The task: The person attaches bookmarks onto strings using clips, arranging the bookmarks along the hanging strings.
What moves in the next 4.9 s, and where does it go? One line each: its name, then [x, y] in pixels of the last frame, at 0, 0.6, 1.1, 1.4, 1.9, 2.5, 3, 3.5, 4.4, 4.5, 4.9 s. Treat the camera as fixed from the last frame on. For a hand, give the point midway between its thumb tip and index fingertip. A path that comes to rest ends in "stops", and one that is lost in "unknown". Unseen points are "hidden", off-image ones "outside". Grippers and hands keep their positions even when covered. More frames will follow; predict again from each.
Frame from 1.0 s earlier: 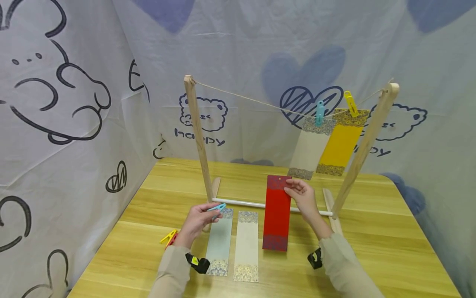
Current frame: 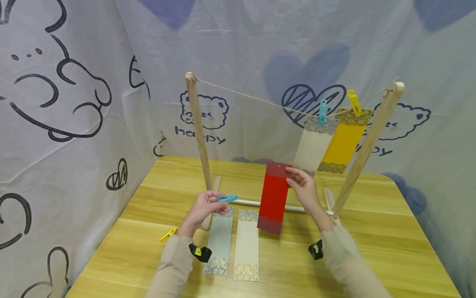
red bookmark: [274, 198] [272, 186] [270, 181] [270, 176] [272, 169] [274, 164] [278, 161] [281, 155] [282, 149] stops
light blue clothespin: [228, 199] [229, 186] [233, 173] [233, 160] [233, 146] [241, 130] [250, 121] [263, 111] [283, 101] stops
left hand: [225, 198] [227, 184] [228, 173] [227, 160] [227, 145] [235, 130] [243, 122] [256, 113] [275, 102] stops
right hand: [283, 172] [283, 165] [281, 160] [283, 155] [284, 147] [286, 141] [290, 139] [295, 135] [296, 130] stops

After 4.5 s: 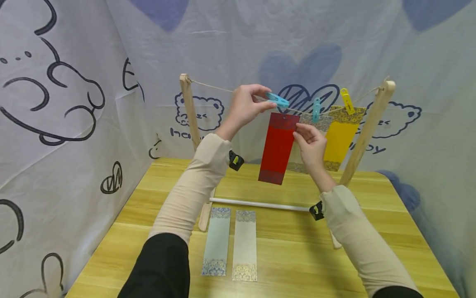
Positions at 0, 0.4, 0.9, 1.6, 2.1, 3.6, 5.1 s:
light blue clothespin: [278, 100] [280, 103] [280, 107] stops
left hand: [271, 101] [273, 102] [274, 106] [276, 107] [275, 107] [268, 108] [244, 149]
right hand: [291, 129] [292, 128] [291, 128] [292, 127] [291, 127] [295, 141] [288, 166]

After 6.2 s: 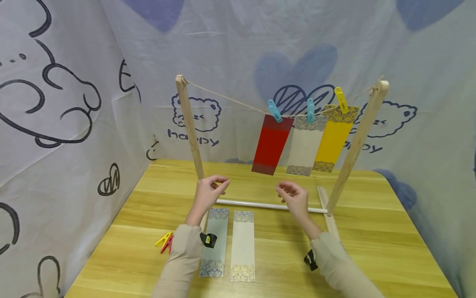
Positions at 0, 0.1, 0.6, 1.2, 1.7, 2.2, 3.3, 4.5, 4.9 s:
left hand: [228, 179] [226, 182] [214, 194] [199, 209] [188, 219] [180, 228] [174, 238] [177, 237] [179, 234]
right hand: [274, 183] [273, 184] [267, 191] [258, 200] [251, 211] [245, 217] [248, 218] [249, 222] [250, 226]

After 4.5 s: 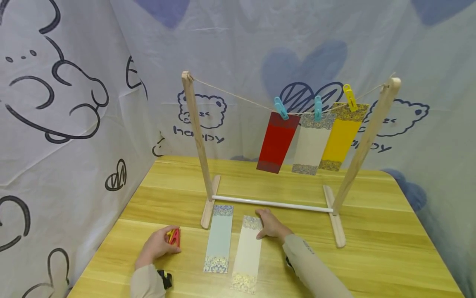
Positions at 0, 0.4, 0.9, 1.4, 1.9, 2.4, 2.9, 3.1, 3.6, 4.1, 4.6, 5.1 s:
cream bookmark with patterned ends: [248, 252] [247, 252] [247, 250] [249, 244] [251, 237] [250, 232] [253, 224] [252, 221] [250, 215] [248, 207] [247, 195] [246, 189]
red clothespin: [176, 237] [177, 234] [177, 227] [177, 224] [182, 220] [186, 216] [189, 210] [189, 208] [191, 199] [193, 190] [195, 184] [202, 175]
left hand: [182, 233] [184, 230] [183, 223] [181, 221] [185, 220] [188, 213] [187, 205] [186, 202] [188, 193] [192, 185] [192, 179] [200, 170]
right hand: [253, 220] [255, 224] [256, 222] [259, 211] [261, 206] [260, 201] [261, 193] [261, 190] [260, 185] [259, 178] [259, 171] [257, 165]

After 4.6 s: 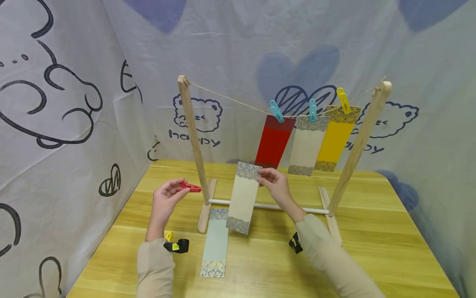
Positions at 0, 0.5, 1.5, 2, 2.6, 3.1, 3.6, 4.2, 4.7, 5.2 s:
cream bookmark with patterned ends: [244, 198] [243, 191] [243, 181] [244, 173] [246, 164] [246, 159] [243, 153] [244, 149] stops
red clothespin: [191, 187] [199, 178] [211, 164] [215, 152] [212, 134] [218, 123] [224, 113] [233, 101] [241, 97] [240, 99]
left hand: [188, 183] [196, 173] [208, 160] [212, 149] [210, 132] [215, 121] [221, 112] [230, 101] [238, 97] [239, 98]
right hand: [255, 174] [253, 168] [254, 159] [255, 151] [257, 142] [258, 138] [256, 133] [257, 128] stops

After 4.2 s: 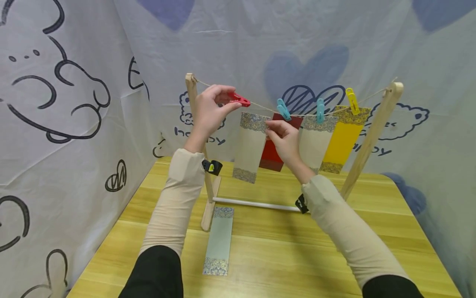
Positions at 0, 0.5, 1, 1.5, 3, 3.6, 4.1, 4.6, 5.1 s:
red clothespin: [239, 99] [248, 96] [247, 98] [249, 97] [250, 108] stops
left hand: [236, 99] [245, 95] [246, 96] [248, 95] [251, 105] [255, 103] [254, 100] [246, 100] [237, 111]
right hand: [263, 127] [264, 126] [263, 126] [264, 126] [265, 124] [265, 125] [266, 131] [266, 139] [263, 147]

